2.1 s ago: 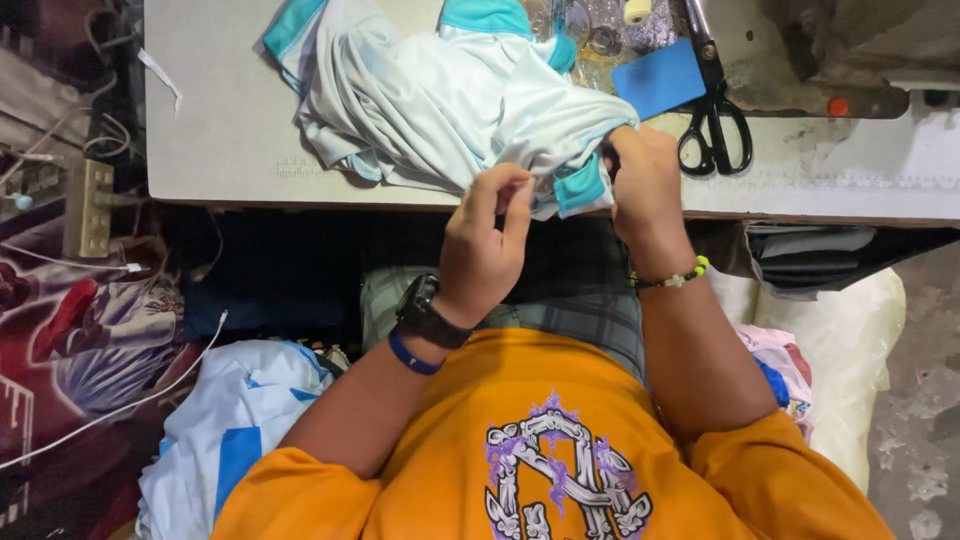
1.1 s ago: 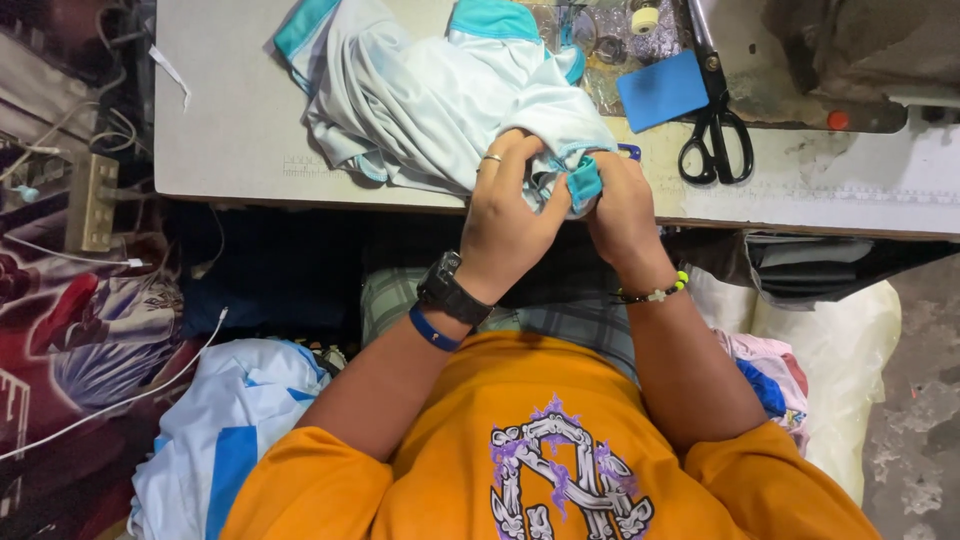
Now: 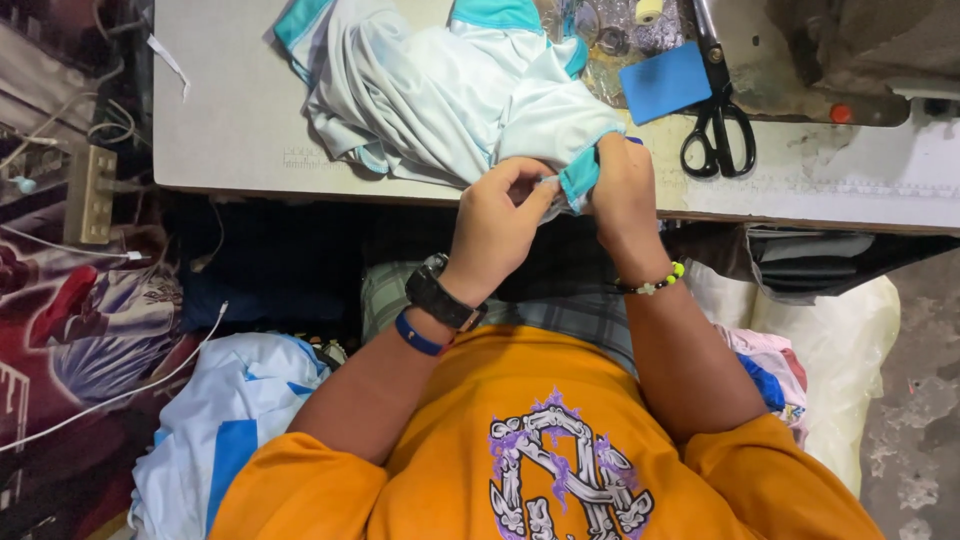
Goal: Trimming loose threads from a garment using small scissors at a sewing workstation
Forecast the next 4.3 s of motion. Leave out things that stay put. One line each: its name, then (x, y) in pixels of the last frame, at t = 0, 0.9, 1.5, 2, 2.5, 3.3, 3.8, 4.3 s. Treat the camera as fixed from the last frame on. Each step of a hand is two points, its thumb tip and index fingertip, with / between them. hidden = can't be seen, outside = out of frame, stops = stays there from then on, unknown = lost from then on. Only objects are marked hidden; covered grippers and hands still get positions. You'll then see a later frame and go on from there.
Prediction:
left hand: (552, 181)/(552, 176) (537, 197)/(530, 197) (538, 155)/(563, 140) (419, 137)/(468, 113) (408, 131)/(412, 110) (487, 134)/(480, 141) (530, 130)/(533, 156) (572, 160)/(565, 166)
right hand: (604, 147)/(585, 169) (609, 156)/(611, 169) (568, 157)/(591, 171) (613, 142)/(632, 162) (622, 154)/(626, 164) (645, 146)/(671, 184) (641, 147)/(673, 188) (649, 143)/(678, 182)

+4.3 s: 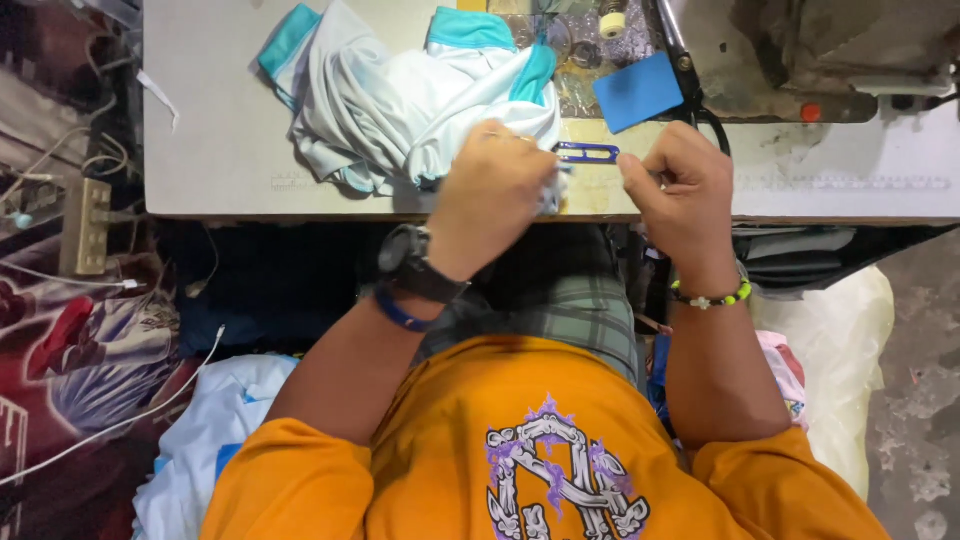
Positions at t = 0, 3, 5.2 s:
white garment with teal trim: (417, 108) (495, 106) (484, 99)
left hand: (549, 172)/(542, 177) (458, 155)/(473, 130) (420, 136)/(445, 135)
right hand: (621, 152)/(652, 188) (581, 147)/(594, 174) (590, 170)/(606, 198)

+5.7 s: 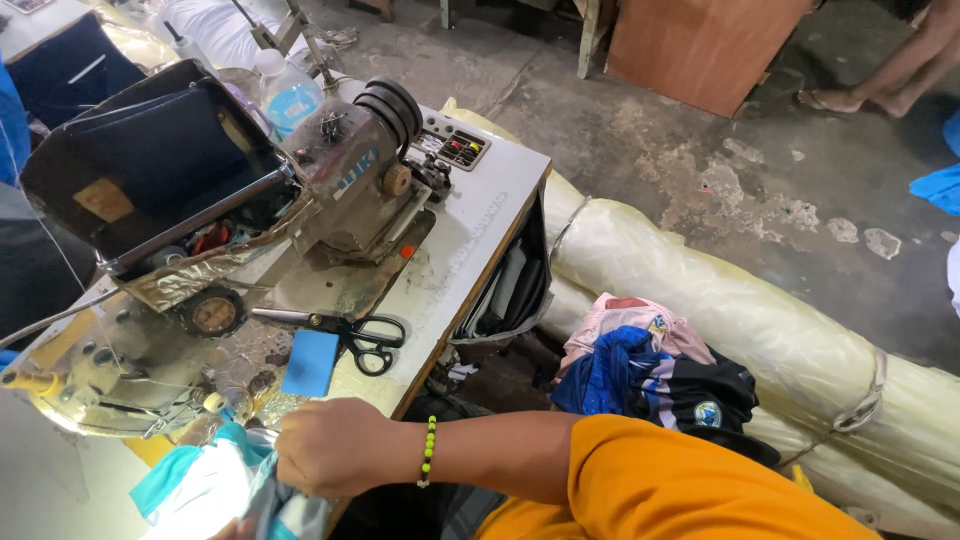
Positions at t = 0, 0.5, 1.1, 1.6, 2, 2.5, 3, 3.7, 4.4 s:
white garment with teal trim: (213, 488) (186, 523) (174, 535) (215, 493) (209, 494) outside outside outside outside
right hand: (282, 461)/(321, 463) (294, 484)/(331, 480) (278, 538)/(270, 517) (272, 505)/(304, 493) (282, 503)/(297, 500) (291, 433)/(315, 441) (297, 398)/(316, 414) (280, 433)/(289, 448) (292, 420)/(306, 401)

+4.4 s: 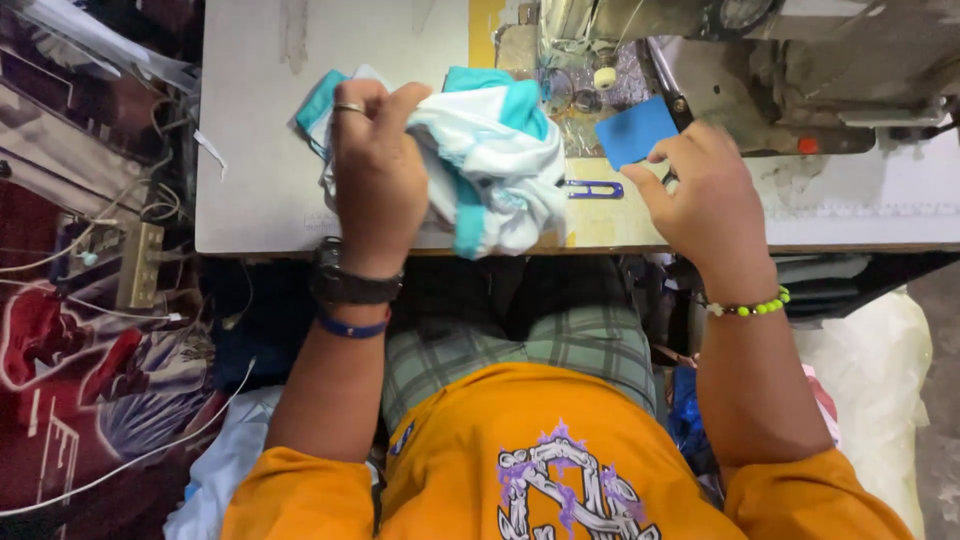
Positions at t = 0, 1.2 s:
left hand: (386, 138)/(429, 92) (473, 159)/(481, 165)
right hand: (630, 170)/(657, 170) (701, 181)/(741, 227)

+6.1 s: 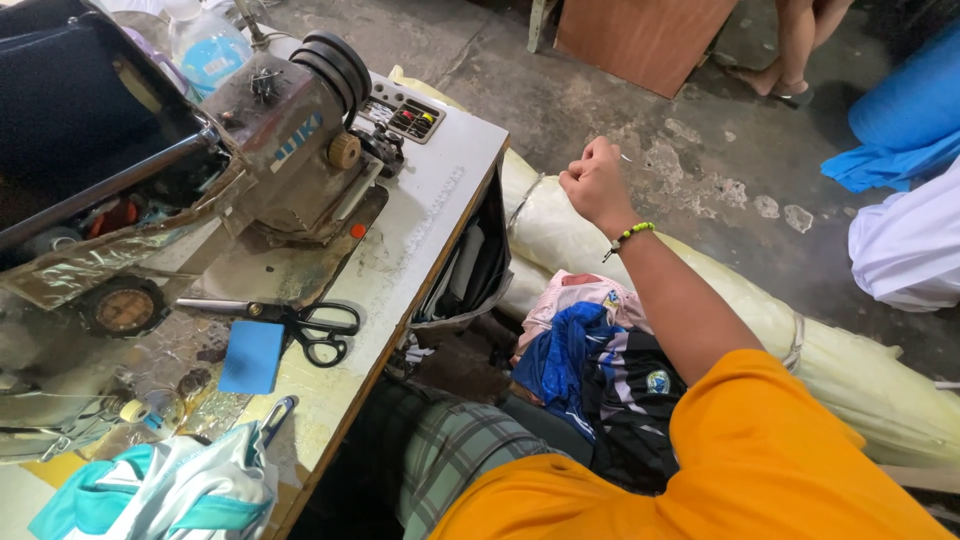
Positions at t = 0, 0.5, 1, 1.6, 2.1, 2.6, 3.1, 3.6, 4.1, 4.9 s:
white garment with teal trim: hidden hidden (144, 536) outside outside stops
right hand: (562, 175)/(578, 186) (562, 197)/(563, 197) (569, 167)/(580, 181) (574, 159)/(576, 169) (540, 215)/(539, 211) (475, 362)/(512, 385) (476, 338)/(477, 380) (475, 343)/(479, 390) (456, 334)/(455, 358) (536, 270)/(530, 272)

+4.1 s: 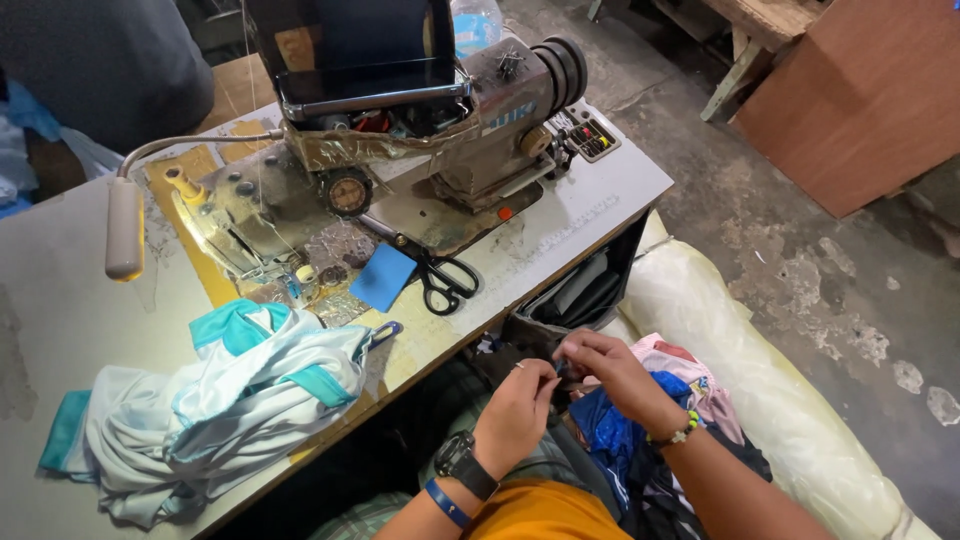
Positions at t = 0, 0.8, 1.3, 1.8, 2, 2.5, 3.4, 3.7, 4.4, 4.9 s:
white garment with teal trim: (213, 408) (213, 408) (213, 408) (213, 408) (213, 408) (213, 408) (192, 411) (189, 416) (193, 426) (195, 427)
left hand: (553, 384)/(557, 378) (523, 379)/(522, 361) (440, 400)/(445, 386) (429, 415)/(434, 402) (285, 416)/(285, 408) (206, 421)/(205, 409) (300, 401)/(300, 383) (291, 408)/(290, 403) (287, 409)/(302, 410) (289, 405)/(306, 408)
right hand: (568, 339)/(555, 360) (649, 320)/(641, 319) (675, 273)/(681, 258) (609, 322)/(614, 316) (647, 305)/(655, 298) (415, 356)/(416, 358) (326, 394)/(322, 364) (323, 406)/(318, 389) (315, 404)/(314, 372) (324, 386)/(322, 383)

